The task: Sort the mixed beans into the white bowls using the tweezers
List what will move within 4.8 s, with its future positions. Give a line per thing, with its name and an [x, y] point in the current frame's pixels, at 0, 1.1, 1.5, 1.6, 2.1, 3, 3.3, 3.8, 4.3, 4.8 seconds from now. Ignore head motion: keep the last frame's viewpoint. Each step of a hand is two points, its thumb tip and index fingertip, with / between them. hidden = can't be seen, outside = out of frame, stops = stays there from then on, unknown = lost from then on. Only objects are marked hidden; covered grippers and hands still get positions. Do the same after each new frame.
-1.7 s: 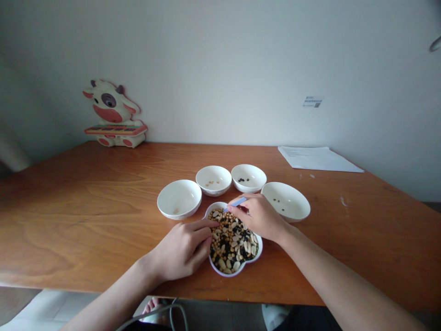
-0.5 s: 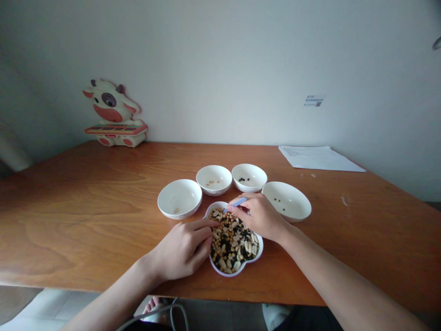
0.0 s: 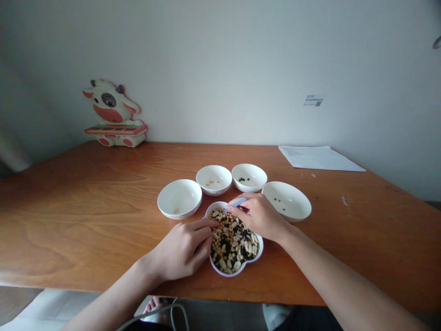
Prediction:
light purple tweezers: [237, 203] [251, 191] [295, 172] [290, 176] [285, 173] [234, 223] [237, 217] [237, 218] [237, 225] [237, 221]
left hand: [211, 240]/[215, 247] [211, 239]/[215, 248] [211, 240]/[212, 250] [212, 239]/[212, 251] [211, 239]/[213, 249] [212, 239]/[221, 244] [211, 240]/[224, 235] [210, 239]/[225, 223] [210, 240]/[225, 229] [209, 239]/[222, 228]
right hand: [228, 208]/[227, 213] [244, 193]/[247, 204] [284, 174]/[285, 184] [281, 178]/[288, 190] [274, 176]/[276, 185] [226, 228]/[226, 234] [229, 223]/[228, 229] [229, 224]/[226, 229] [227, 234]/[225, 237] [230, 226]/[228, 230]

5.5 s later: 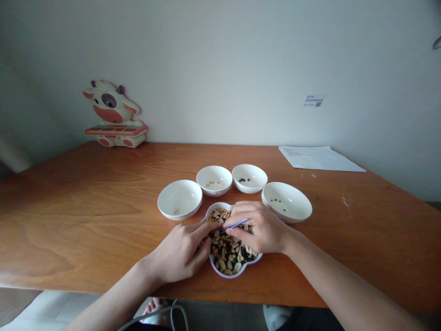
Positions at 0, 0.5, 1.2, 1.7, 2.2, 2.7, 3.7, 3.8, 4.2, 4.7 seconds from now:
light purple tweezers: [235, 224] [235, 225] [234, 187] [211, 188] [236, 210] [234, 204] [234, 211] [235, 211] [234, 211] [235, 204]
left hand: [209, 241]/[224, 227] [210, 241]/[224, 228] [210, 242]/[225, 231] [208, 242]/[221, 241] [208, 243]/[217, 245] [208, 241]/[217, 243] [209, 240]/[222, 237] [209, 240]/[223, 234] [208, 240]/[223, 232] [209, 241]/[223, 235]
right hand: [227, 230]/[223, 232] [226, 231]/[223, 234] [224, 190]/[222, 201] [204, 190]/[208, 203] [232, 217]/[235, 226] [228, 210]/[231, 219] [227, 218]/[231, 226] [228, 218]/[231, 226] [226, 218]/[228, 225] [227, 209]/[227, 217]

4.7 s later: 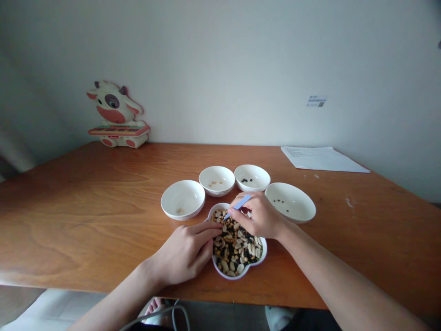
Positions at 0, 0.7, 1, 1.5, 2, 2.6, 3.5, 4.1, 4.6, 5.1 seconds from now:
light purple tweezers: [238, 205] [237, 204] [237, 204] [240, 201] [240, 205] [238, 206] [245, 179] [240, 179] [240, 197] [241, 195]
right hand: [230, 210]/[230, 218] [229, 210]/[232, 217] [229, 209]/[232, 216] [232, 208]/[234, 217] [233, 213]/[237, 223] [231, 216]/[238, 224] [236, 179]/[239, 194] [233, 180]/[236, 192] [232, 203]/[232, 211] [233, 201]/[243, 214]

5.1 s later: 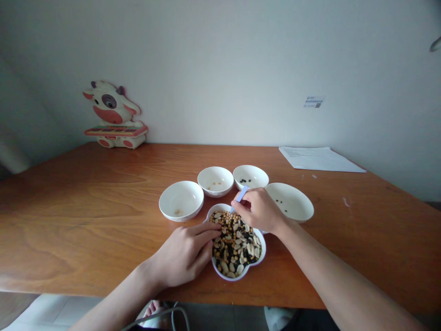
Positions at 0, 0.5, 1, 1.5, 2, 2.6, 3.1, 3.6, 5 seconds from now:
light purple tweezers: [240, 196] [238, 198] [236, 200] [236, 199] [253, 179] [244, 181] [243, 195] [239, 197] [237, 200]
right hand: [232, 201]/[242, 214] [231, 203]/[243, 216] [230, 205]/[243, 215] [229, 205]/[242, 216] [243, 178]/[244, 193] [237, 182]/[241, 195] [235, 200]/[244, 214] [232, 203]/[240, 215] [231, 206]/[247, 216]

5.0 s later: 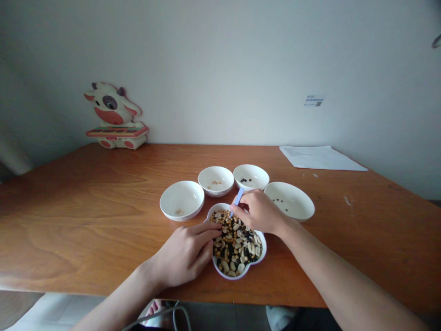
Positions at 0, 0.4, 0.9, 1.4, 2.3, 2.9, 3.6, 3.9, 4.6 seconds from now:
light purple tweezers: [237, 200] [237, 199] [245, 187] [239, 179] [239, 197] stops
right hand: [231, 205]/[248, 215] [231, 205]/[246, 216] [236, 189]/[245, 205] [232, 181]/[238, 193] [231, 204]/[248, 216] [231, 203]/[245, 215] [231, 204]/[240, 217] [232, 205]/[240, 217] [232, 201]/[236, 212]

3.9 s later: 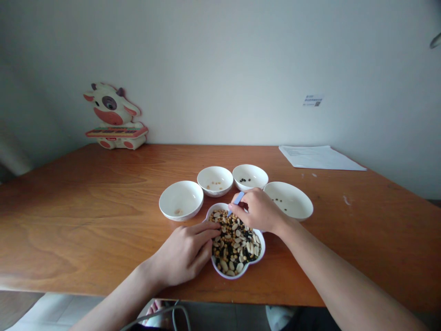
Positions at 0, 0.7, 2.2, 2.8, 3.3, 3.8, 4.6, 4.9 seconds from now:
light purple tweezers: [237, 200] [238, 198] [238, 198] [235, 201] [234, 202] [234, 201] [244, 177] [240, 180]
left hand: [212, 242]/[225, 236] [211, 241]/[225, 235] [225, 268]/[225, 241] [225, 268]/[225, 241] [225, 267]/[224, 241] [226, 268]/[225, 241] [228, 280]/[211, 254] [228, 279]/[210, 255]
right hand: [231, 205]/[239, 217] [231, 201]/[235, 212] [230, 201]/[236, 213] [227, 205]/[235, 217] [226, 207]/[234, 217] [226, 206]/[234, 217] [238, 176]/[242, 191] [232, 180]/[237, 192]

